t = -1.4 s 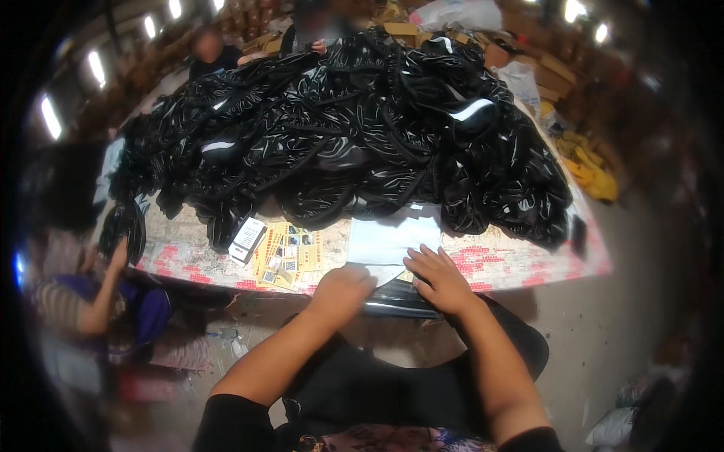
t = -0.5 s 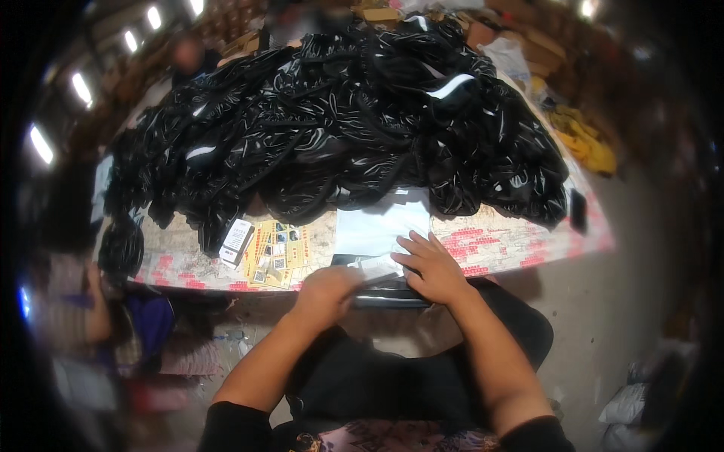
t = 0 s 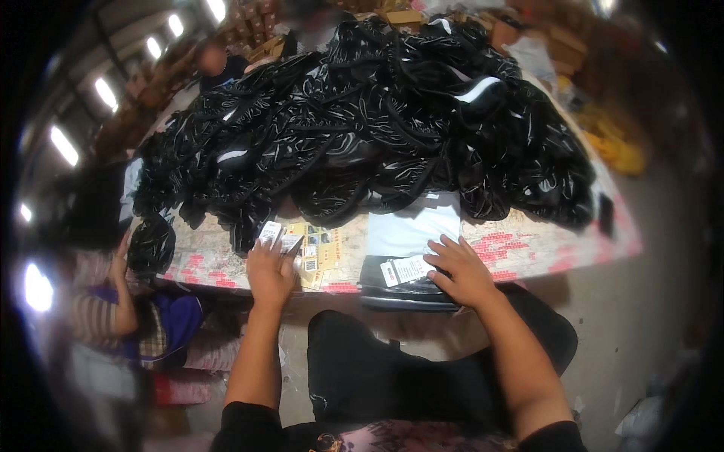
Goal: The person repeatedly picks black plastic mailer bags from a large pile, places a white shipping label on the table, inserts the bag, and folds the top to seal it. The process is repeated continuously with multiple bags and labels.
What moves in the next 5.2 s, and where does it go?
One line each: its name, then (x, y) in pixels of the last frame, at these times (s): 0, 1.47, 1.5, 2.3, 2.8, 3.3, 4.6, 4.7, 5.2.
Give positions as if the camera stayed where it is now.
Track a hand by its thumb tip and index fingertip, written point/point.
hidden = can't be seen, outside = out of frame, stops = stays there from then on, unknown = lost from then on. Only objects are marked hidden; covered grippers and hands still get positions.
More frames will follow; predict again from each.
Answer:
black fabric cover with reflective stripes: hidden (512, 160) (514, 163) (412, 232) (405, 219) (433, 254) (419, 219) (416, 221) (431, 209)
white printed label: (290, 243) (305, 244) stops
left hand: (297, 260)/(293, 247) (400, 273)/(390, 247) (405, 272)/(394, 244) (347, 237)/(344, 234) (305, 233)/(306, 210) (370, 251)/(369, 233) (347, 263)/(348, 255) (345, 264)/(347, 255) (354, 284)/(353, 271)
right hand: (435, 274)/(431, 256) (595, 67)/(558, 53) (596, 68)/(554, 54) (498, 237)/(498, 205) (528, 233)/(520, 200) (445, 281)/(442, 265) (397, 233)/(393, 223) (388, 232)/(383, 222) (397, 234)/(404, 233)

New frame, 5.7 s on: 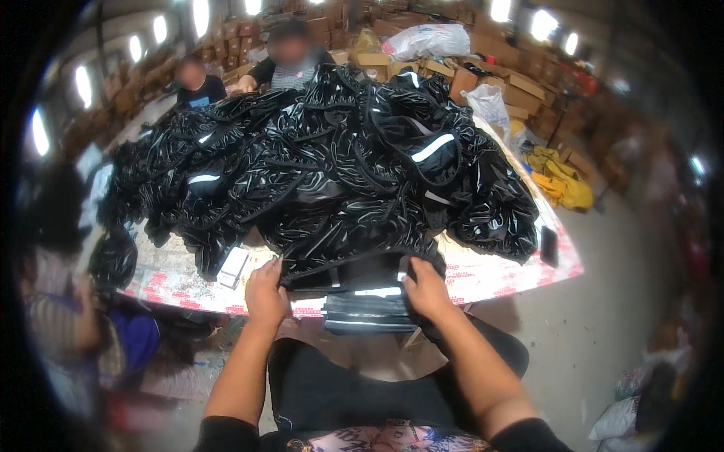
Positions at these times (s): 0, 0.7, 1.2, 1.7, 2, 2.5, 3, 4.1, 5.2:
black fabric cover with reflective stripes: (360, 258) (358, 251) (354, 247) (353, 261) (353, 263) (356, 262) (378, 262) (370, 265) (327, 317)
left hand: (279, 289)/(279, 259) (286, 291)/(288, 255) (356, 250)/(341, 216) (324, 287)/(335, 272) (293, 292)/(303, 270) (294, 290)/(292, 269) (373, 285)/(374, 266) (364, 299)/(357, 266) (319, 318)/(314, 313)
right hand: (405, 278)/(411, 256) (388, 272)/(381, 258) (403, 241)/(392, 220) (395, 285)/(394, 275) (379, 285)/(372, 270) (371, 291)/(346, 277) (432, 284)/(433, 264) (391, 289)/(376, 267) (385, 299)/(380, 283)

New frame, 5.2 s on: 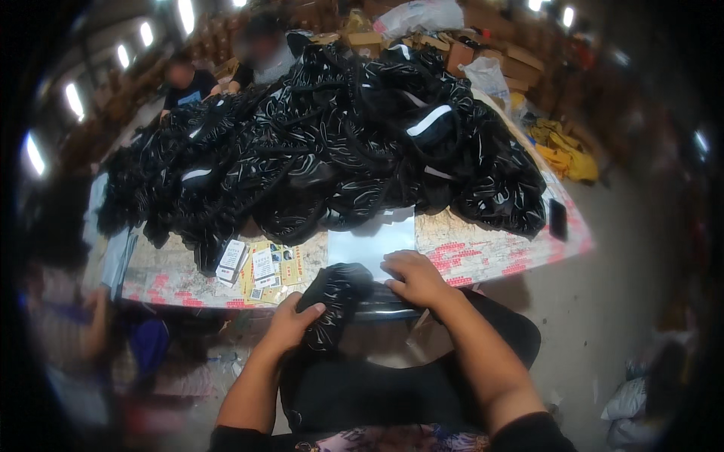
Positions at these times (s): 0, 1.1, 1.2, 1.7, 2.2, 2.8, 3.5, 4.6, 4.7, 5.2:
black fabric cover with reflective stripes: (333, 303) (342, 293) (355, 301) (363, 289) (375, 290) hidden hidden hidden hidden hidden
white plastic mailer bag with black flap: (371, 249) (374, 244) (373, 244) (370, 240) (377, 248) (375, 263) (378, 263) (379, 275) (375, 273) (378, 265)
left hand: (323, 305)/(320, 300) (325, 298)/(325, 283) (339, 303)/(332, 285) (350, 284)/(342, 272) (362, 274)/(366, 267) (351, 258)/(359, 254) (379, 315)/(368, 303) (302, 351)/(301, 353) (272, 364)/(266, 362) (331, 319)/(347, 301)
right hand: (391, 282)/(386, 265) (397, 261)/(399, 256) (393, 262)/(397, 257) (385, 267)/(380, 260) (406, 239)/(401, 243) (363, 293)/(360, 289) (403, 321)/(397, 328) (420, 337)/(412, 346) (420, 341)/(412, 341) (417, 310)/(416, 303)

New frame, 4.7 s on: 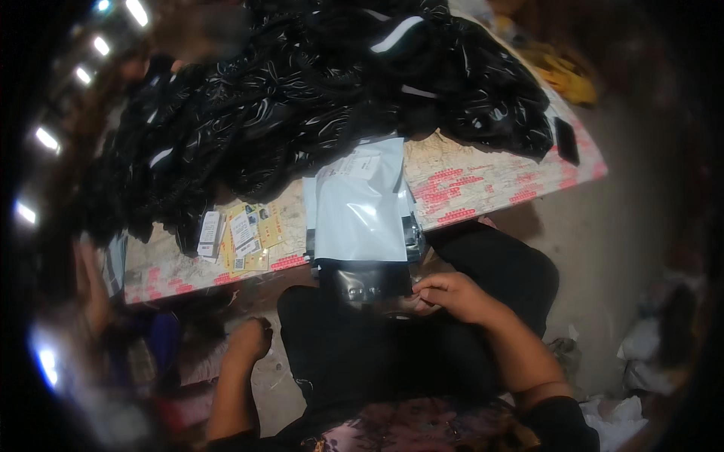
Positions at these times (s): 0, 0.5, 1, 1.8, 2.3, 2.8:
white plastic mailer bag with black flap: (361, 217) (362, 208) (367, 201) (83, 171) (88, 169) (88, 169)
left hand: (275, 332)/(270, 331) (323, 276)/(335, 254) (342, 224)/(327, 211) (86, 240)/(97, 221) outside/(329, 451) (248, 382)/(236, 359)
right hand: (423, 289)/(415, 289) (414, 254)/(412, 246) (402, 207)/(410, 195) (402, 211)/(395, 197) stops

